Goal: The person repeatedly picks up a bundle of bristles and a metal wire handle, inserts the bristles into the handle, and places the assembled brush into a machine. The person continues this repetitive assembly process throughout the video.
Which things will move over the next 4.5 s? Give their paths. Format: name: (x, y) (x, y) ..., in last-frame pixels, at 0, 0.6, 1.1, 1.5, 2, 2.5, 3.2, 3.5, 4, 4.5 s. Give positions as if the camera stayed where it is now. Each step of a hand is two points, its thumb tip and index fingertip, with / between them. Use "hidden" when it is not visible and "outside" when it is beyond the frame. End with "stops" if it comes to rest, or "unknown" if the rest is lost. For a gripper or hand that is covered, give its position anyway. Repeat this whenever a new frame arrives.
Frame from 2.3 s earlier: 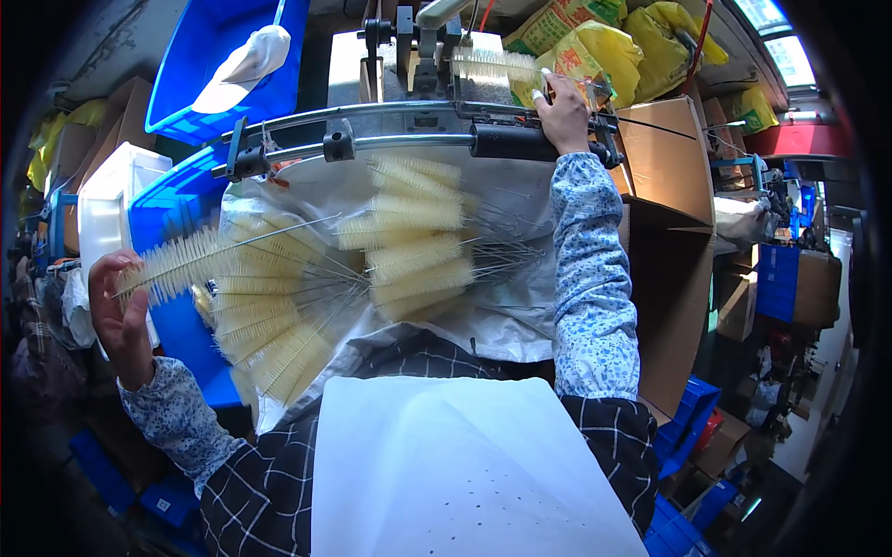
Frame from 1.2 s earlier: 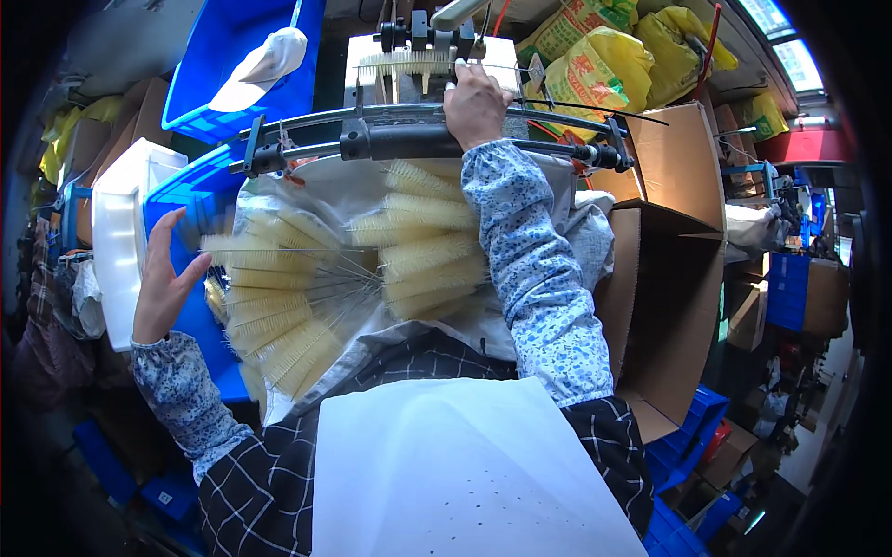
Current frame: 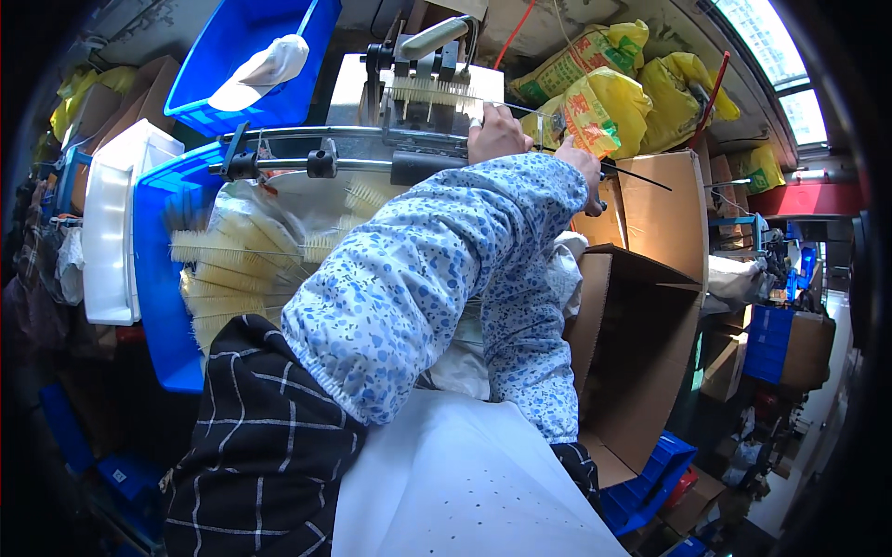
cream bottle brush with wire handle: (443, 95) (455, 99) (459, 101) (495, 108) (507, 103) (557, 183) (524, 208) (470, 202) (477, 212) (379, 253)
cream bottle brush with wire handle: (226, 249) (226, 249) (226, 249) (221, 251) (218, 253) (220, 266) (157, 292) (166, 318) (201, 327) (227, 319)
sliding machine carriage with black grip: (432, 168) (445, 171) (448, 171) (488, 185) stops
left hand: (595, 213)/(582, 166) (606, 218)/(593, 169) (611, 210)/(596, 165) (360, 271)/(382, 227) (199, 257)/(198, 237) (178, 262)/(177, 243) (104, 301)/(100, 275) (108, 314)/(102, 283) (144, 312)/(137, 279) (173, 300)/(168, 267)
right hand: (477, 128)/(487, 111) (495, 132)/(503, 112) (501, 135)/(510, 112) (527, 135)/(535, 117) (563, 122)/(559, 114) (576, 238)/(553, 229) (538, 262)/(508, 265) (484, 278)/(471, 281) (523, 281)/(495, 291) (458, 284)/(453, 264)

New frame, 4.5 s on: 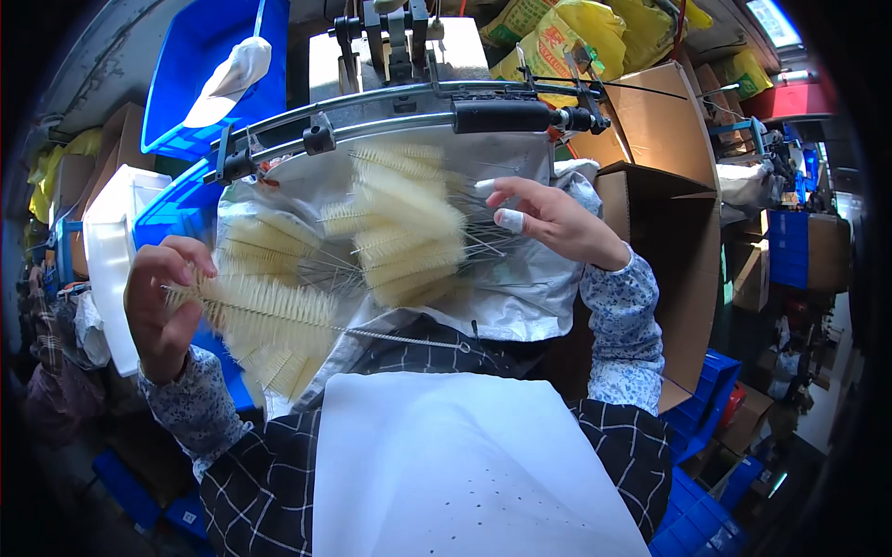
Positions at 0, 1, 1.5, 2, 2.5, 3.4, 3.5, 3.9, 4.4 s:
cream bottle brush with wire handle: (265, 312) (460, 51) (456, 52) (472, 46) (450, 43) (384, 47) (386, 47) (457, 45) (527, 51)
cream bottle brush with wire handle: hidden hidden hidden hidden (275, 286) (291, 284) (293, 282) (207, 299) (232, 247)
sliding machine carriage with black grip: (499, 116) (499, 116) (499, 116) (492, 114) (470, 115) (395, 122) (398, 120) (478, 114) (493, 113)
left hand: (198, 311)/(184, 275) (438, 253)/(427, 178) (325, 424)/(319, 423) (287, 393)/(257, 382) (265, 318)/(227, 300) (288, 297)/(275, 266) (291, 298)/(282, 270) (169, 329)/(156, 314) (155, 288)/(152, 258)
right hand: (503, 215)/(490, 199) (488, 64)/(475, 49) (479, 57)/(472, 46) (500, 60)/(510, 29) (493, 64)/(500, 43) (425, 65)/(433, 46) (429, 65)/(437, 47) (504, 64)/(509, 47) (589, 69)/(584, 59)

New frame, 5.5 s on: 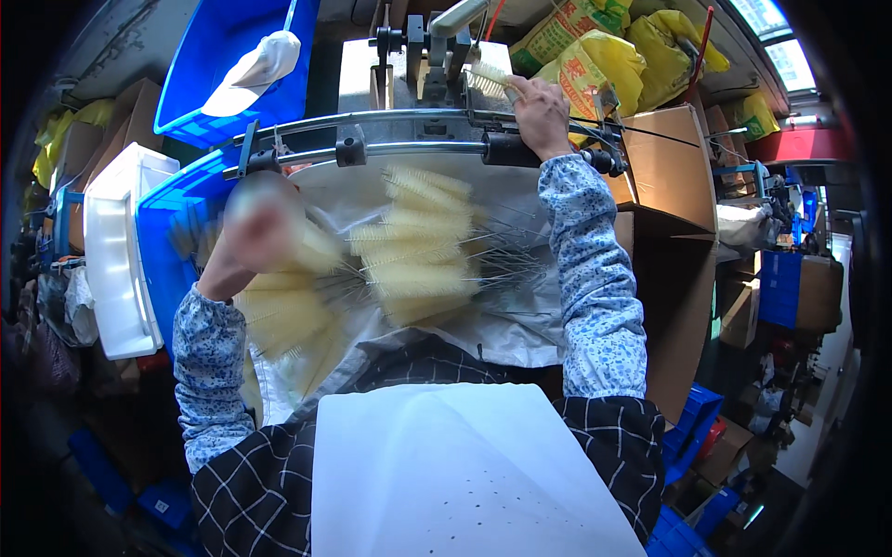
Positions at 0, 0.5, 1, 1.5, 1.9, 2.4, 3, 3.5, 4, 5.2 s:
cream bottle brush with wire handle: (492, 78) (489, 77) (507, 74) (481, 70) (443, 65) (436, 65) (520, 75) hidden hidden hidden
cream bottle brush with wire handle: (300, 244) (240, 265) (242, 258) (215, 265) (206, 267) (198, 236) (283, 208) (423, 202) (495, 83) (508, 74)
cream bottle brush with wire handle: hidden hidden hidden hidden hidden hidden hidden hidden (286, 249) (189, 237)
sliding machine carriage with black grip: (521, 150) (521, 150) (523, 149) (497, 147) (460, 144) (451, 143) (528, 150) stops
left hand: (284, 240)/(282, 221) (192, 272)/(184, 242) (194, 266)/(184, 234) (159, 277)/(147, 246) (140, 284)/(127, 253) (130, 259)/(117, 227) (191, 209)/(192, 167) (391, 224)/(387, 183) (264, 257)/(258, 234) (131, 270)/(112, 247)
right hand: (518, 97)/(509, 80) (513, 92)/(501, 78) (542, 102)/(557, 79) (525, 98)/(532, 77) (490, 92)/(495, 76) (484, 93)/(489, 76) (586, 93)/(581, 82) (446, 227)/(433, 191) (524, 100)/(512, 81) (542, 101)/(552, 80)

